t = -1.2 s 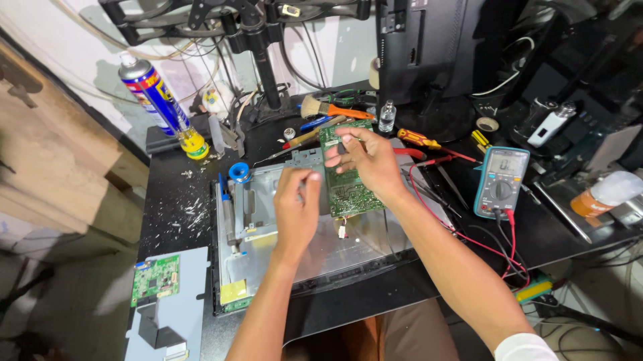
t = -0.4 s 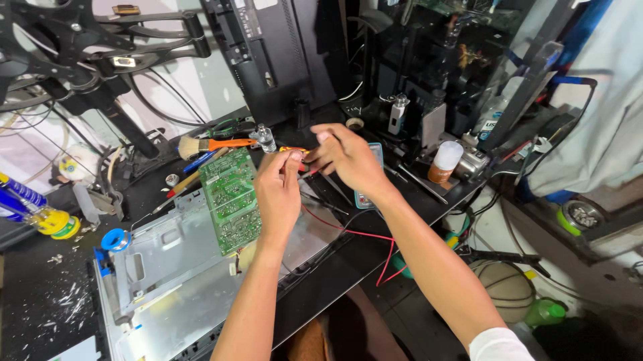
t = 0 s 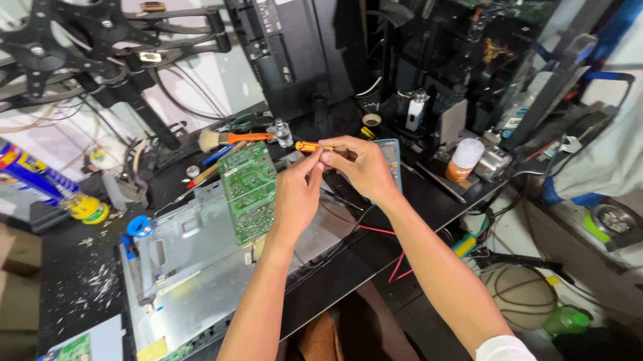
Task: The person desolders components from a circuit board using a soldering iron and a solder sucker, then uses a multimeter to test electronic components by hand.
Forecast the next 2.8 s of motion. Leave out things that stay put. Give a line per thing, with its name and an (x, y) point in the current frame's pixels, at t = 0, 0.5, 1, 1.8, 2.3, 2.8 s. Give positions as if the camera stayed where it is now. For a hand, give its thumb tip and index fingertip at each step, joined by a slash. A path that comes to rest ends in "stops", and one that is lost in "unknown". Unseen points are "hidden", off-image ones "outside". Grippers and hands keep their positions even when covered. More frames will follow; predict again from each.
small black electronic component: (323, 158) (303, 153) (284, 148) (291, 161) (292, 169) (288, 175)
left hand: (318, 164)/(317, 145) (248, 165)/(262, 194) (285, 161)/(281, 144) (291, 167)/(293, 151) (295, 181)/(292, 163) (286, 179)/(287, 170)
right hand: (324, 153)/(320, 143) (295, 139)/(289, 151) (288, 151)/(283, 136) (400, 151)/(405, 132) (400, 164)/(399, 142) (398, 166)/(397, 145)

